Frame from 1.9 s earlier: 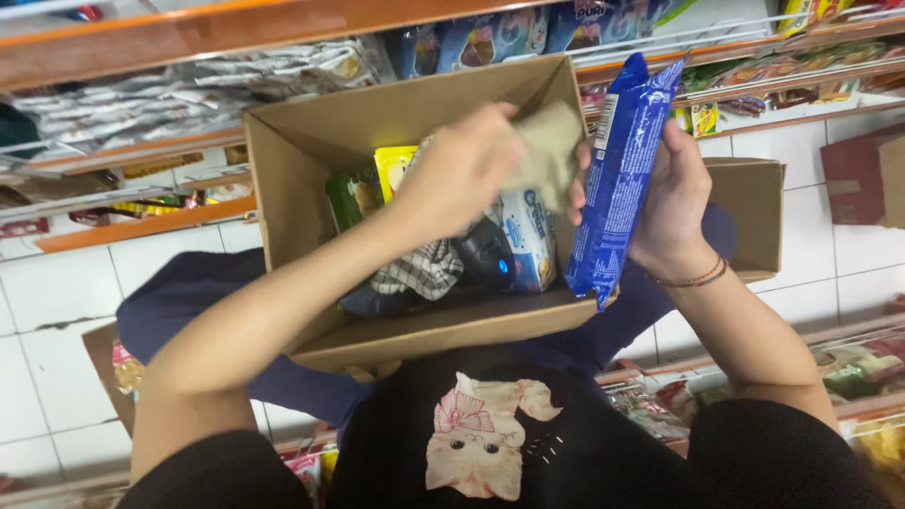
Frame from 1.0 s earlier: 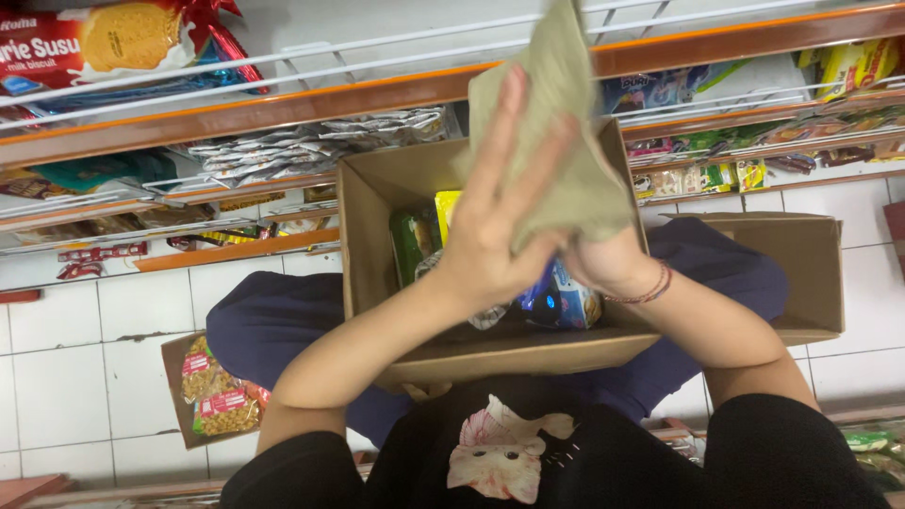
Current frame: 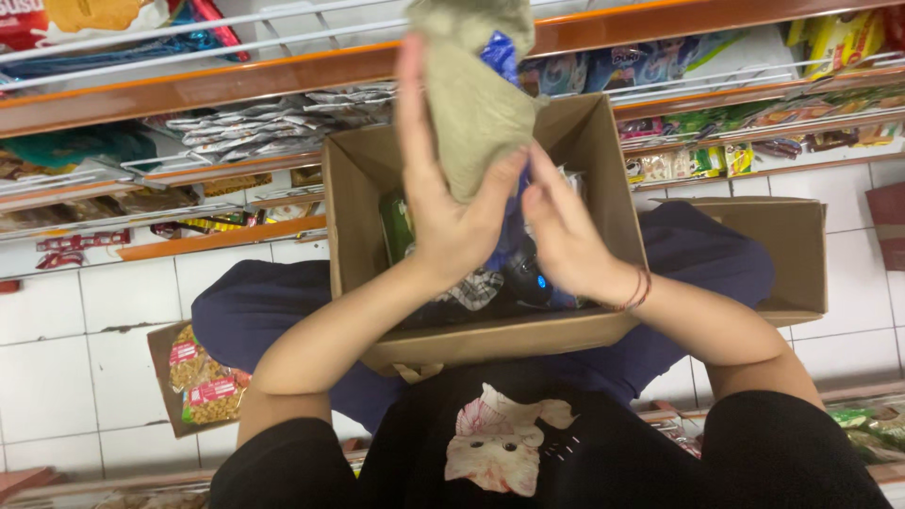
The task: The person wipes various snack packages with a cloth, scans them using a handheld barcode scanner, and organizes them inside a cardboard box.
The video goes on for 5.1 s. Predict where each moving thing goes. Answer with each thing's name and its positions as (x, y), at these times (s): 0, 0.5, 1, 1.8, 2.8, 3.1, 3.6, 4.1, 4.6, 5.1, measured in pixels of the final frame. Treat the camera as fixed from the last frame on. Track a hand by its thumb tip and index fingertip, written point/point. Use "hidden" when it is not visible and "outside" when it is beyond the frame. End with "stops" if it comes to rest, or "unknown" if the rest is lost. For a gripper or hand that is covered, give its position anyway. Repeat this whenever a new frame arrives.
blue Oreo pack: (509, 156) (597, 82) (655, 183) (598, 196) (518, 259) (535, 61) (570, 107) (572, 89) (509, 325) (647, 131)
beige cloth: (474, 99) (565, 197) (524, 200) (402, 225) stops
black and white checkered cloth: (474, 290) (474, 290) (474, 290) (481, 252) (453, 132) (529, 193) (515, 225) (511, 225) (460, 164) (564, 276)
left hand: (512, 141)/(432, 52) (551, 266)/(591, 217) (521, 219)/(530, 165) (463, 303)/(496, 241) (525, 185)/(408, 74) (568, 259)/(554, 147) (569, 298)/(528, 204) (532, 272)/(521, 217) (496, 214)/(450, 127) (543, 315)/(569, 305)
right hand: (531, 193)/(528, 141) (619, 149)/(551, 125) (701, 137)/(640, 127) (634, 166)/(582, 194) (552, 192)/(523, 169) (558, 175)/(531, 171) (612, 125)/(542, 128) (576, 138)/(578, 90) (515, 231)/(494, 200) (709, 107)/(611, 111)

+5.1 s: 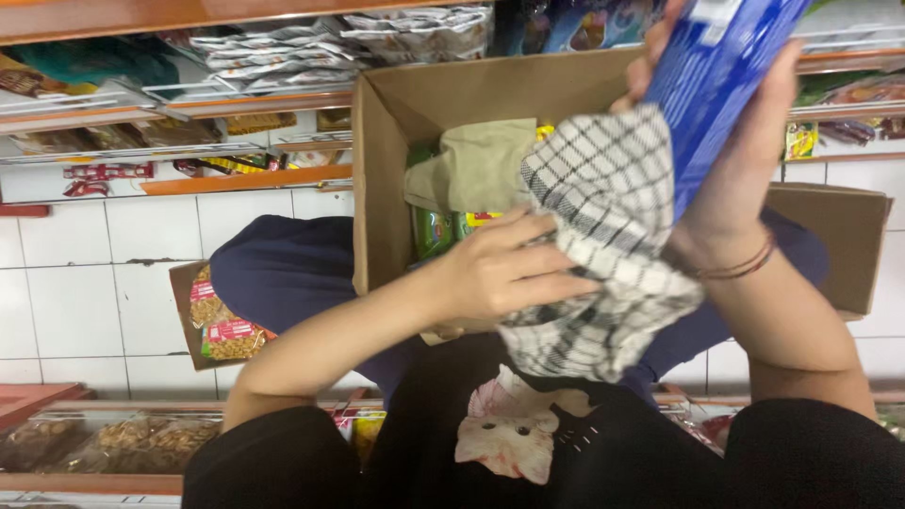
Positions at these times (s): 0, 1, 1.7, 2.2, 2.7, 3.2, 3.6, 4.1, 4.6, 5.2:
blue Oreo pack: (714, 85) (669, 178) (633, 188) (629, 189) (608, 178) (545, 166) (531, 104) outside outside outside
black and white checkered cloth: (601, 240) (450, 171) stops
black barcode scanner: hidden (541, 243) (553, 236) (545, 228) (499, 200) (497, 221) stops
left hand: (568, 282)/(600, 273) (530, 282)/(537, 256) (522, 297)/(544, 253) (518, 292)/(547, 237) (494, 204)/(505, 183) (518, 190)/(507, 114) (470, 222)/(402, 53) (324, 23)/outside outside outside
right hand: (795, 59)/(675, 59) (727, 152)/(644, 168) (645, 208)/(625, 154) (655, 200)/(625, 148) (605, 222)/(620, 156) (571, 205)/(556, 158) (538, 160)/outside outside outside outside

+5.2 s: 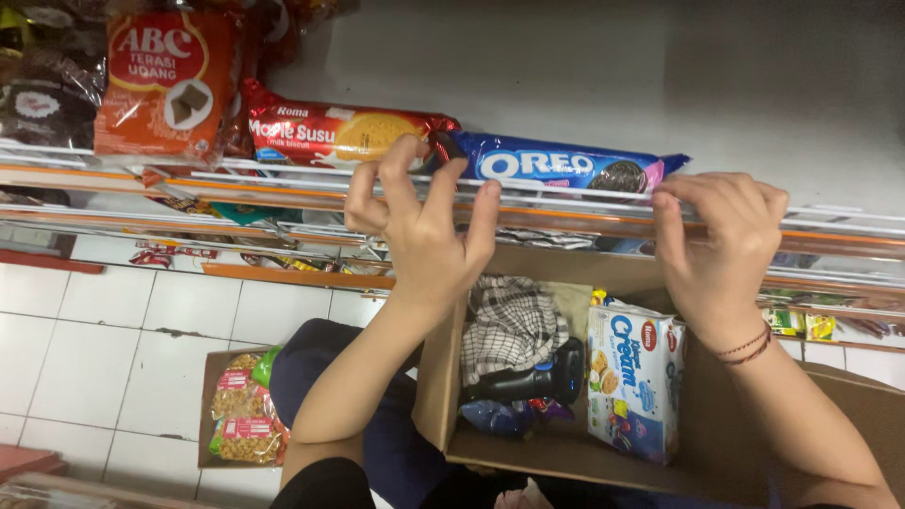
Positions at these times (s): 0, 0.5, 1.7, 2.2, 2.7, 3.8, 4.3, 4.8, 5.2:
blue Oreo pack: (568, 165) (585, 147) stops
red Roma Marie Susu biscuit pack: hidden hidden hidden hidden hidden (648, 389) (640, 402) (560, 385) (578, 311)
white and blue Roma Cream packs: (633, 379) (633, 379) (632, 390) (636, 386) (636, 389) hidden (608, 360) stops
left hand: (492, 184)/(460, 168) (491, 176)/(455, 184) (566, 422)/(571, 417) (543, 407)/(543, 395) (547, 413)/(546, 409) (632, 373)/(603, 352) (592, 391)/(568, 315) (556, 394)/(512, 321) (524, 414)/(467, 297)
right hand: (662, 191)/(666, 197) (664, 195)/(673, 205) (643, 385)/(656, 381) (645, 381)/(654, 378) (644, 384)/(652, 378) (628, 448)/(655, 346) (760, 403)/(650, 363) (612, 437)/(600, 320) (584, 343)/(619, 265)

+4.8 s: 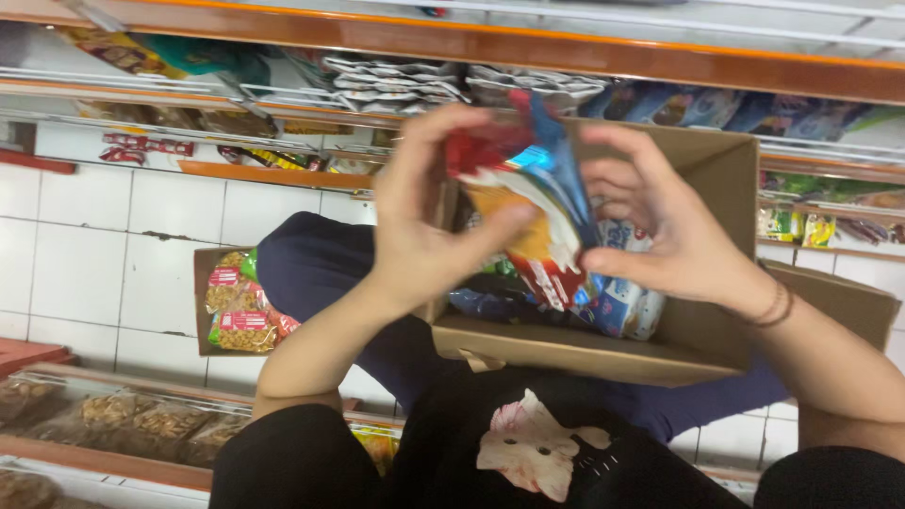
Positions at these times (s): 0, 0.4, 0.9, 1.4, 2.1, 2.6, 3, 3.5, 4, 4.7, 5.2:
red Roma Marie Susu biscuit pack: (526, 205) (552, 109) outside outside outside outside outside outside outside hidden hidden
white and blue Roma Cream packs: (622, 290) (622, 290) (622, 290) (622, 290) (622, 290) (622, 290) (622, 290) (622, 290) (622, 290) (622, 290) (618, 245)
left hand: (523, 217)/(472, 124) (485, 240)/(414, 85) (276, 67)/(155, 4) outside outside outside outside outside outside (411, 14)/outside (560, 210)/(579, 187)
right hand: (583, 268)/(581, 142) (559, 163)/(608, 67) (494, 22)/outside outside outside outside outside outside outside (551, 94)/(553, 18) (635, 220)/(645, 203)

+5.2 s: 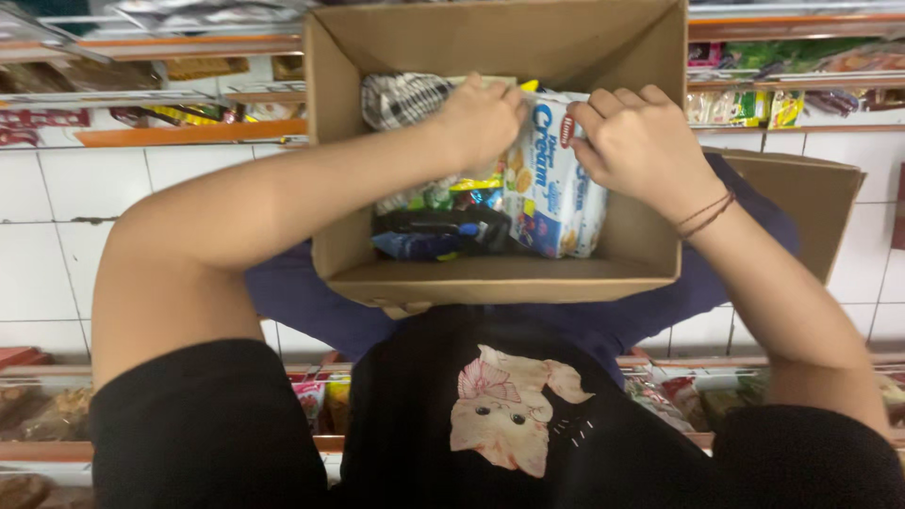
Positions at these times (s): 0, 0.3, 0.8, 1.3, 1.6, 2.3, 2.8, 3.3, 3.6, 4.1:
beige cloth: (488, 85) (488, 85) (488, 85) (456, 128) (441, 121) (388, 92) (375, 95) (364, 83) (364, 72) (277, 63)
black and white checkered cloth: (403, 106) (403, 106) (403, 106) (392, 100) (365, 96) (322, 66) (298, 65) (378, 168) (389, 148) (384, 136)
green Sari Gandum biscuit pack: hidden hidden hidden (416, 194) (416, 194) (410, 195) (407, 195) (422, 219) (453, 229) (545, 138)
left hand: (499, 139)/(518, 109) (531, 155)/(563, 86) (559, 136)/(573, 76) (439, 164)/(454, 144) (397, 170)/(412, 144) (377, 143)/(371, 119) (379, 149)/(378, 119) (374, 163)/(352, 100) (322, 88)/(356, 86) (171, 77)/(226, 44)
right hand: (576, 143)/(585, 120) (571, 135)/(580, 111) (601, 135)/(581, 88) (596, 141)/(584, 119) (589, 139)/(585, 120) (402, 199)/(385, 174) (395, 173)/(374, 145) (469, 189)/(444, 168) (508, 245)/(450, 175) (572, 119)/(522, 73)

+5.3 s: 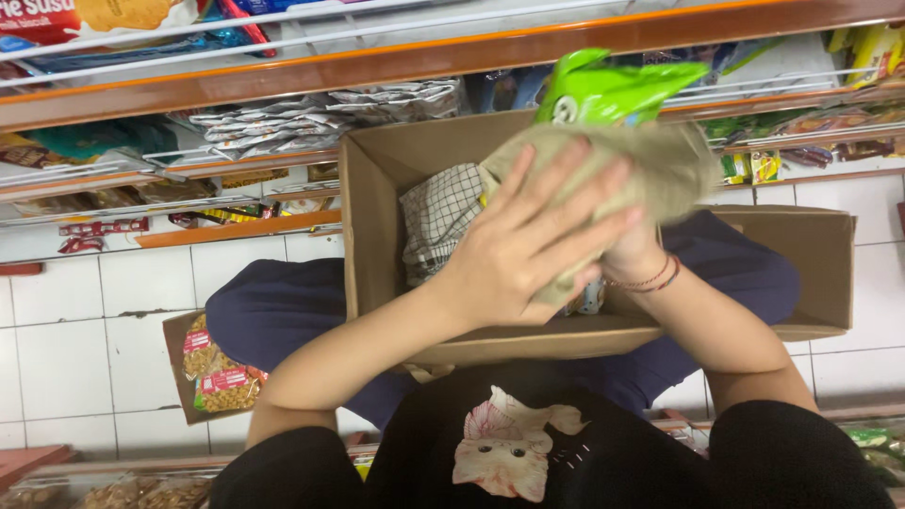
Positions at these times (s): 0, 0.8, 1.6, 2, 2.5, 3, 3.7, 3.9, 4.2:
beige cloth: (615, 184) (558, 132) (489, 125) (545, 161) (471, 211) (598, 179) (536, 166) (509, 163) (493, 176)
black and white checkered cloth: (441, 219) (441, 219) (441, 219) (441, 219) (441, 219) (441, 219) (441, 219) (441, 219) (487, 263)
green Sari Gandum biscuit pack: (608, 106) (586, 204) (522, 220) (568, 195) (625, 164) (630, 211) (704, 193) (699, 193) (692, 209)
left hand: (593, 264)/(633, 212) (564, 228)/(552, 120) (514, 236)/(473, 142) (559, 280)/(564, 220) (425, 248)/(449, 228) (584, 281)/(602, 220) (502, 226)/(525, 186) (481, 222)/(499, 196) (458, 275)/(503, 252)
right hand: (631, 154)/(573, 128) (610, 186)/(564, 113) (574, 161)/(538, 152) (577, 212)/(552, 158) (710, 125)/(609, 107) (679, 179)/(613, 124) (806, 165)/(725, 139) (793, 168)/(717, 148) (784, 180)/(680, 155)

